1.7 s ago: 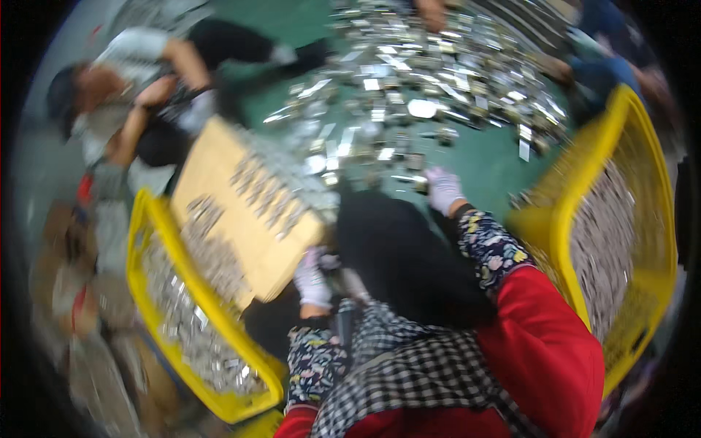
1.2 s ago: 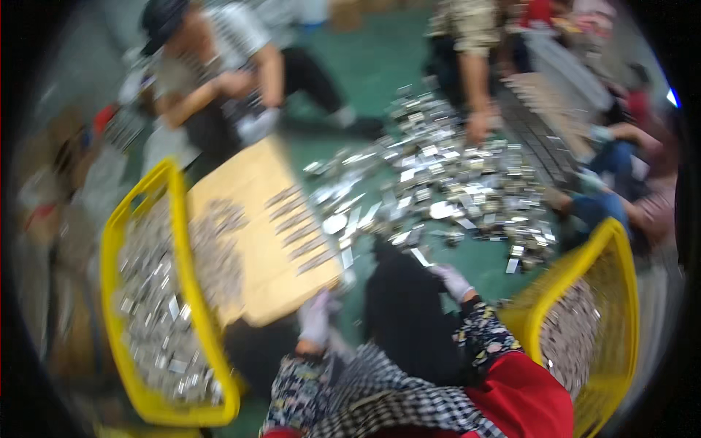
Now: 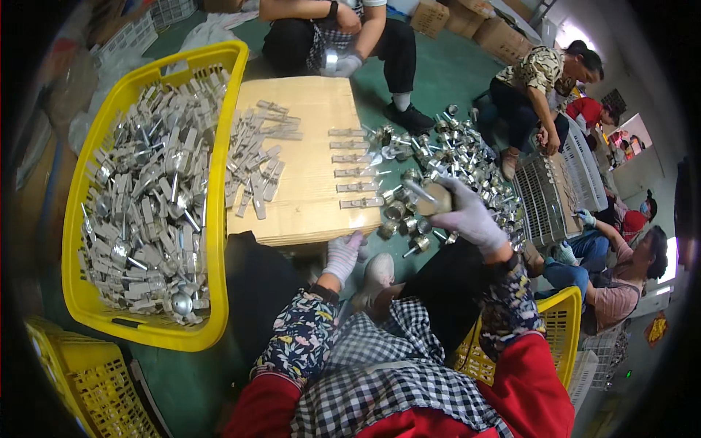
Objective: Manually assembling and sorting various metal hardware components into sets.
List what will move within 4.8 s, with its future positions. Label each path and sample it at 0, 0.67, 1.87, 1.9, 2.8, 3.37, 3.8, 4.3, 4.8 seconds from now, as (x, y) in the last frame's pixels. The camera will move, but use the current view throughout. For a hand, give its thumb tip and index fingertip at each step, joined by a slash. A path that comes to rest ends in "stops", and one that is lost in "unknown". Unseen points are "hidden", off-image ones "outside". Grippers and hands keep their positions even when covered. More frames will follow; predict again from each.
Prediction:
round metal hub with shaft: (430, 198) (349, 189) (356, 196) (351, 195) (351, 191) (353, 182) (350, 167) (355, 158) (348, 153)
left hand: (361, 231)/(364, 242) (367, 232)/(371, 244) (331, 170)/(333, 187) (320, 158)/(326, 176) (361, 197)/(338, 189) (355, 168)/(335, 182) (352, 161)/(335, 172) (349, 148)/(337, 163) (341, 134)/(338, 153)
right hand: (435, 220)/(436, 185) (358, 205)/(356, 169) (357, 201)/(345, 175) (357, 200)/(348, 175) (348, 175)/(354, 177) (353, 196)/(354, 160) (349, 178)/(355, 158) (350, 163)/(356, 150) (349, 153)/(348, 128)

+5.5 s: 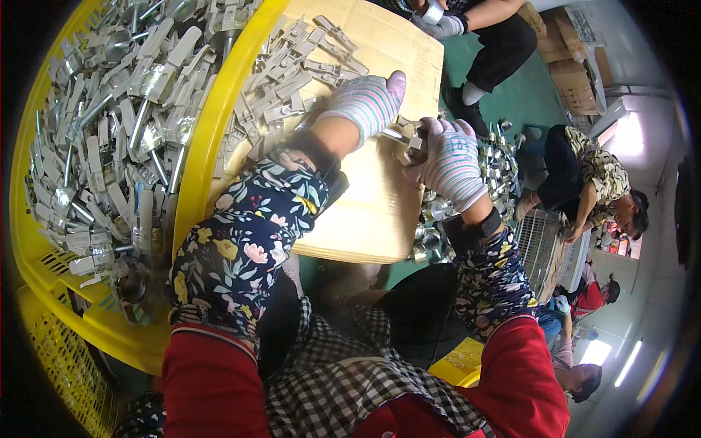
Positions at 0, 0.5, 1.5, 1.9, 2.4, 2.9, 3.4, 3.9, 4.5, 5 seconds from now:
round metal hub with shaft: (414, 142) (415, 124) (416, 94) (417, 62) (397, 120) (374, 232) (391, 191) (402, 146) (398, 90) (405, 59)
left hand: (402, 74)/(378, 95) (401, 76)/(386, 93) (417, 86)/(403, 81) (416, 47)/(406, 57) (398, 107)/(381, 107) (372, 221)/(366, 210) (386, 178)/(370, 172) (405, 132)/(392, 128) (402, 75)/(383, 82) (412, 37)/(388, 50)
right hand: (411, 167)/(426, 121) (412, 150)/(415, 122) (422, 114)/(430, 102) (417, 82)/(431, 51) (405, 141)/(409, 119) (379, 265)/(392, 228) (399, 228)/(404, 200) (414, 172)/(418, 157) (410, 104)/(423, 80) (418, 64)/(422, 53)

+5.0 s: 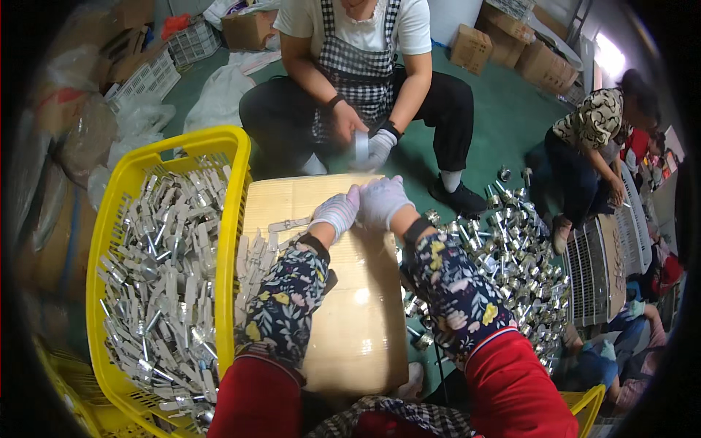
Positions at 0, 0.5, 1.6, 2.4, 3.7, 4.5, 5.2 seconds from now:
round metal hub with shaft: (359, 210) (362, 254) (366, 218) (376, 310) outside outside outside
left hand: (354, 188)/(347, 203) (362, 228)/(358, 252) (365, 197)/(359, 206) (362, 330)/(353, 300) outside outside outside
right hand: (367, 215)/(370, 197) (374, 260)/(376, 233) (376, 230)/(383, 206) (378, 332)/(381, 299) outside outside outside

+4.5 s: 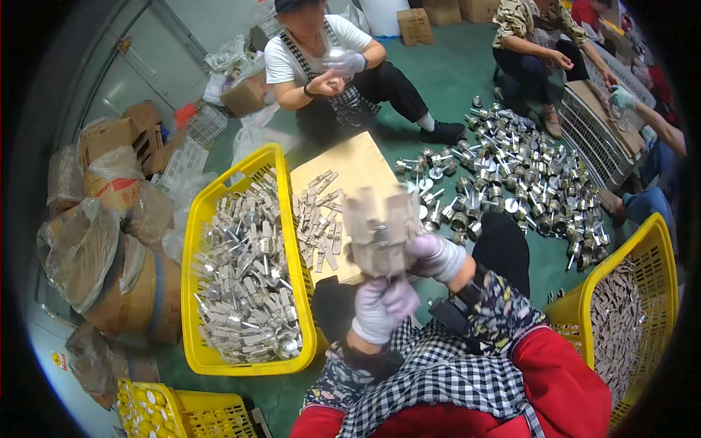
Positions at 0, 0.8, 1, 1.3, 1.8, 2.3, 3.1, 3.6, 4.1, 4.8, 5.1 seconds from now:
round metal hub with shaft: (380, 239) (393, 236) (389, 224) (424, 222) (396, 221) (368, 246) (257, 251) hidden hidden hidden hidden
left hand: (386, 274)/(398, 275) (373, 260)/(383, 249) (405, 257)/(399, 251) (413, 253)/(423, 236) (403, 243)/(403, 238) (371, 273)/(384, 280) (253, 250)/(253, 257) (329, 199)/(341, 211) (333, 140)/(345, 152) (358, 130)/(362, 142) (368, 153)/(372, 163)
right hand: (403, 250)/(361, 234) (424, 248)/(378, 229) (397, 238)/(386, 222) (426, 244)/(405, 224) (398, 243)/(390, 234) (390, 240)/(367, 245) (419, 295)/(417, 288) (486, 251)/(483, 235) (501, 257)/(499, 249) (513, 250)/(511, 246) (516, 244)/(513, 237)

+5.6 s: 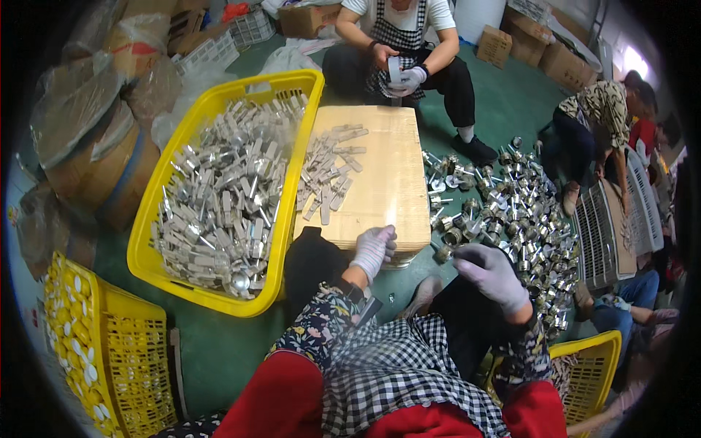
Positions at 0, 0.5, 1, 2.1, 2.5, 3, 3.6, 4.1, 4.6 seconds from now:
flat grey metal clip: (325, 210) (329, 206) (332, 207) (408, 220) stops
left hand: (394, 226)/(396, 237) (400, 261)/(407, 263) (382, 247)/(390, 242) (409, 247)/(411, 260) (410, 249)/(411, 259) (409, 248)/(410, 259) (412, 247)/(414, 257) (423, 267)/(421, 262) (405, 267)/(412, 257)
right hand: (462, 262)/(460, 254) (325, 221)/(340, 215) (346, 216)/(349, 209) (422, 218)/(421, 219) (420, 217)/(420, 219) (419, 218)/(419, 218) (424, 219)/(440, 214) (372, 200)/(370, 188) (355, 210)/(351, 199)

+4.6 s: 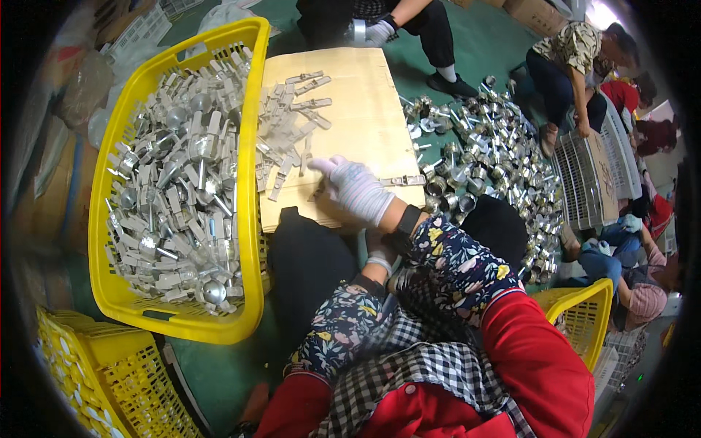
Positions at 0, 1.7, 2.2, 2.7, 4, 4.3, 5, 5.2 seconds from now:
flat grey metal clip: (319, 186) (390, 166) (399, 166) stops
flat grey metal clip: hidden hidden (309, 159) (328, 195) (389, 150) (388, 151) (390, 149) (398, 149)
left hand: (392, 227)/(397, 215) (400, 212)/(400, 222) (382, 221)/(390, 211) (395, 217)/(391, 206) (400, 215)/(401, 227) (400, 215)/(401, 227) (402, 215)/(403, 225) (387, 218)/(396, 213)
right hand: (335, 180)/(328, 167) (406, 162)/(414, 154) (310, 160)/(327, 156) (345, 201)/(349, 196) (402, 146)/(403, 146) (400, 146)/(400, 146) (402, 143)/(413, 130) (325, 162)/(323, 152)

